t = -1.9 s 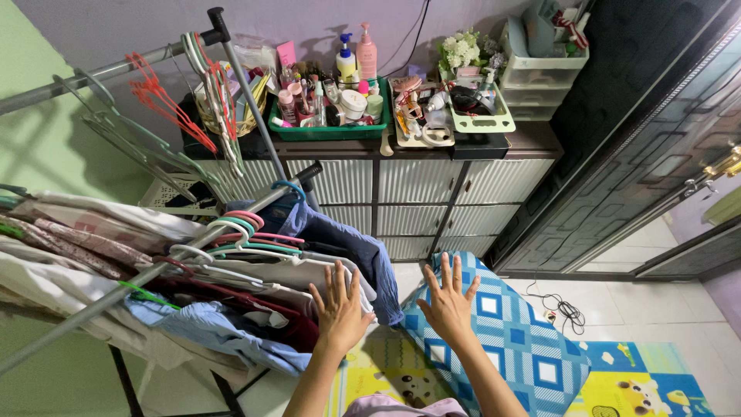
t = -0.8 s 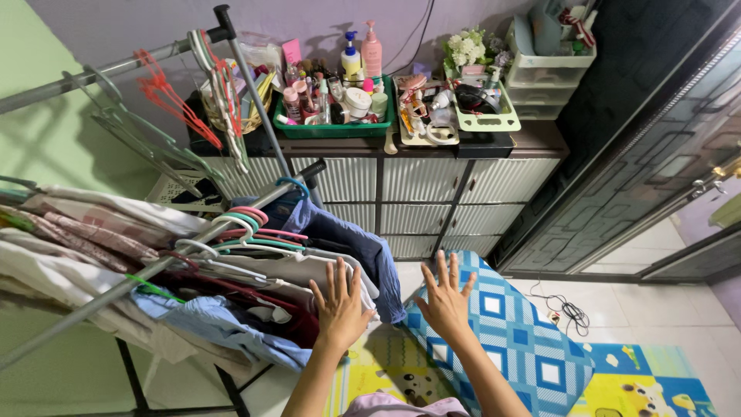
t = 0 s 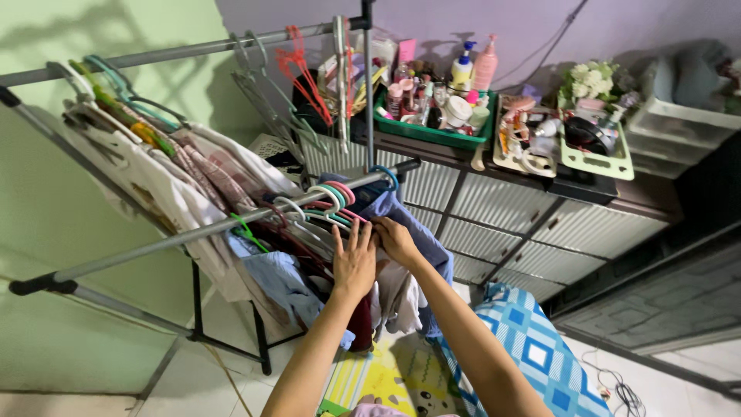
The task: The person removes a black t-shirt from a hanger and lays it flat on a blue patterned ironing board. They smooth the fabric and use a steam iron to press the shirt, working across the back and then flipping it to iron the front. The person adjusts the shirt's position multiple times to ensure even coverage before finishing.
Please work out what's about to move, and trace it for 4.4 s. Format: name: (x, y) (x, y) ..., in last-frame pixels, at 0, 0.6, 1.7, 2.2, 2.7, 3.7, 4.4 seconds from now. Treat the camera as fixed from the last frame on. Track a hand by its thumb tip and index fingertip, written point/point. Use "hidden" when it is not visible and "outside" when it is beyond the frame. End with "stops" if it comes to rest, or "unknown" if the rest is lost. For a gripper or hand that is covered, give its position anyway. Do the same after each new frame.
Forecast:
black t-shirt: (384, 246) (399, 255) outside outside outside outside outside
pink plastic hanger: (350, 212) (362, 210) outside outside outside outside outside
left hand: (384, 260)/(373, 234) (379, 271)/(372, 238) (563, 327)/(578, 314) (617, 383)/(630, 385) (582, 393)/(591, 394) (544, 369)/(545, 370) (540, 351)/(544, 354)
right hand: (377, 225)/(373, 219) (384, 228)/(386, 227) outside outside outside outside outside

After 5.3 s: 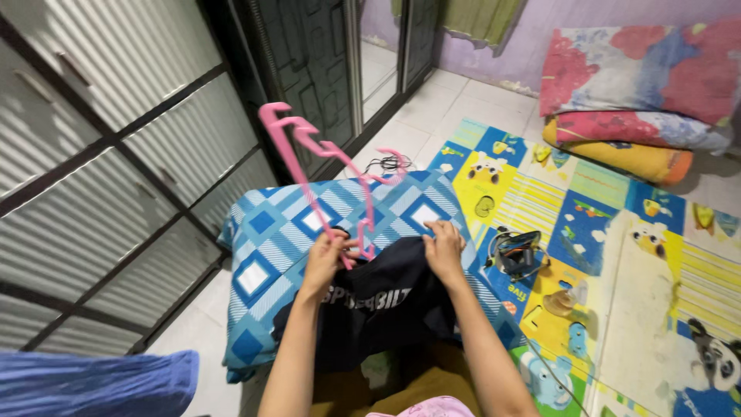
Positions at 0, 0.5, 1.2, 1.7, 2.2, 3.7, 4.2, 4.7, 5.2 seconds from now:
black t-shirt: (370, 307) (367, 298) (369, 297) (353, 298) (365, 245) (366, 228) (365, 225) (360, 228) (370, 204)
pink plastic hanger: (330, 180) (298, 180) (474, 191) (465, 204) stops
left hand: (339, 237)/(345, 236) (353, 218)/(357, 216) (317, 279)/(287, 265) (302, 272)/(294, 259) (291, 164)/(263, 155) (283, 236)/(264, 228) (308, 265)/(304, 254) (265, 232)/(264, 224) (255, 213)/(253, 212)
right hand: (426, 237)/(427, 225) (403, 231)/(394, 223) (508, 207)/(501, 212) (422, 279)/(424, 273) (441, 148)/(446, 136) (434, 228)/(435, 223) (431, 264)/(430, 259) (456, 241)/(454, 223) (505, 207)/(503, 187)

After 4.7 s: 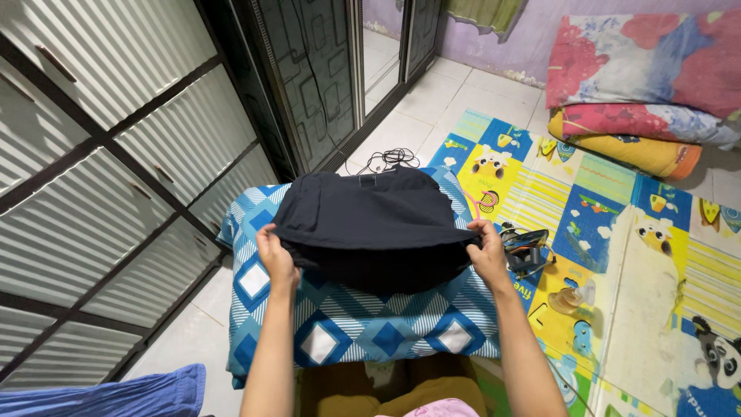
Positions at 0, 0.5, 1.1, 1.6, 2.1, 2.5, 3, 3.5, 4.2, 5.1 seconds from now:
black t-shirt: (373, 229) (384, 206) (369, 122) (364, 94) (360, 127) (357, 181) (367, 251) (368, 253) (373, 248) (367, 240)
left hand: (276, 231)/(276, 224) (267, 213)/(264, 211) (237, 38)/(236, 17) (205, 63)/(212, 41) (217, 85)/(221, 60) (187, 209)/(210, 219) (264, 273)/(264, 289) (287, 200)/(294, 206) (280, 186)/(281, 190) (273, 177)/(278, 188)
right hand: (471, 245)/(470, 227) (524, 211)/(522, 191) (496, 49)/(493, 31) (532, 50)/(534, 31) (496, 79)/(492, 53) (526, 205)/(510, 201) (469, 263)/(472, 271) (431, 183)/(428, 190) (438, 169)/(441, 179) (427, 160)/(433, 166)

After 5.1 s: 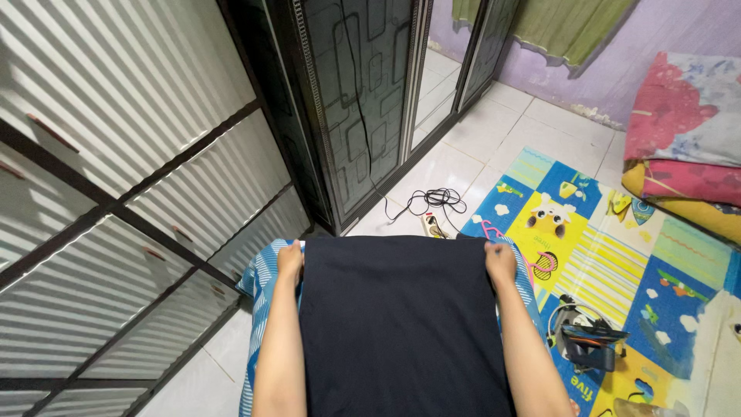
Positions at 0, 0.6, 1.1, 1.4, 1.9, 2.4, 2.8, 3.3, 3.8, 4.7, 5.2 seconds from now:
black t-shirt: (402, 324) (403, 339) (397, 339) (401, 345) (392, 352) (393, 345) stops
steam iron: (589, 344) (589, 344) (589, 344) (589, 344) (589, 344) (589, 344) (591, 345) (591, 344) (585, 319) (488, 328) (481, 287)
left hand: (300, 238)/(304, 250) (302, 304)/(303, 312) (277, 390)/(277, 398) (284, 415)/outside (388, 389)/(379, 355) (333, 342)/(301, 323) outside/(510, 406) outside (430, 342)/(414, 316) (391, 340)/(364, 311) (379, 326)/(352, 300)
right hand: (486, 239)/(492, 246) (494, 326)/(497, 334) (519, 397)/(520, 390) outside (386, 396)/(394, 366) (503, 342)/(520, 332) (572, 346)/(596, 350) (589, 344)/(600, 348) (591, 328)/(613, 326) (485, 317)/(504, 313) (478, 275)/(499, 272)

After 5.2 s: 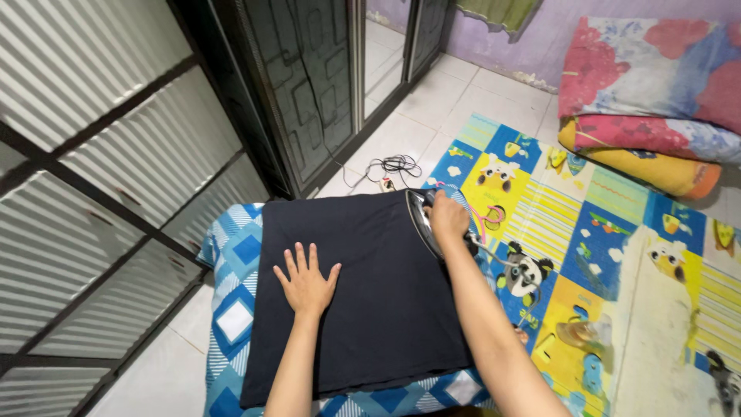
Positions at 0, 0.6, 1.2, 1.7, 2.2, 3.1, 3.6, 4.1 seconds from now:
black t-shirt: (353, 295) (372, 291) (368, 290) (369, 290) (365, 287) (353, 286) stops
steam iron: (428, 222) (394, 218) (355, 234) (326, 227) (308, 236) (291, 261) (279, 268) (275, 279)
left hand: (335, 265)/(308, 244) (260, 221)/(262, 233) (269, 219)/(270, 229) (264, 226)/(263, 234) (264, 250)/(262, 258) (259, 282)/(256, 294) (261, 286)/(259, 297) (262, 300)/(255, 316)
right hand: (423, 209)/(441, 204) (386, 220)/(406, 207) (353, 238)/(371, 219) (322, 233)/(339, 216) (309, 241)/(322, 223) (294, 266)/(305, 246) (278, 268)/(288, 248) (278, 283)/(290, 262)

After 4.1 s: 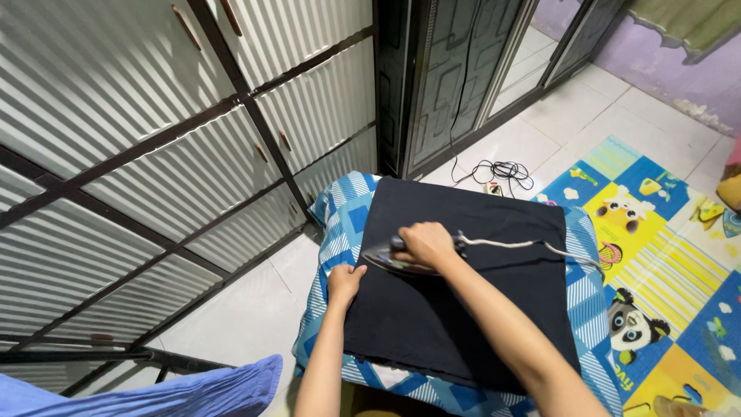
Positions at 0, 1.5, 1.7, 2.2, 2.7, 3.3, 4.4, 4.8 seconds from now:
black t-shirt: (463, 284) (462, 292) (461, 298) stops
steam iron: (405, 255) (379, 303) (403, 323) (373, 344) (371, 365) (392, 335) (518, 292) (524, 327)
left hand: (365, 267)/(355, 279) (346, 337)/(335, 343) (339, 337)/(332, 347) (305, 299)/(300, 307) (306, 301)/(304, 306) (333, 344)/(329, 357) (422, 305)/(398, 274) (421, 305)/(398, 274)
right hand: (395, 258)/(411, 242) (368, 309)/(386, 290) (390, 331)/(408, 309) (360, 354)/(377, 330) (358, 371)/(372, 351) (379, 342)/(398, 318) (510, 275)/(538, 272) (514, 321)/(538, 308)

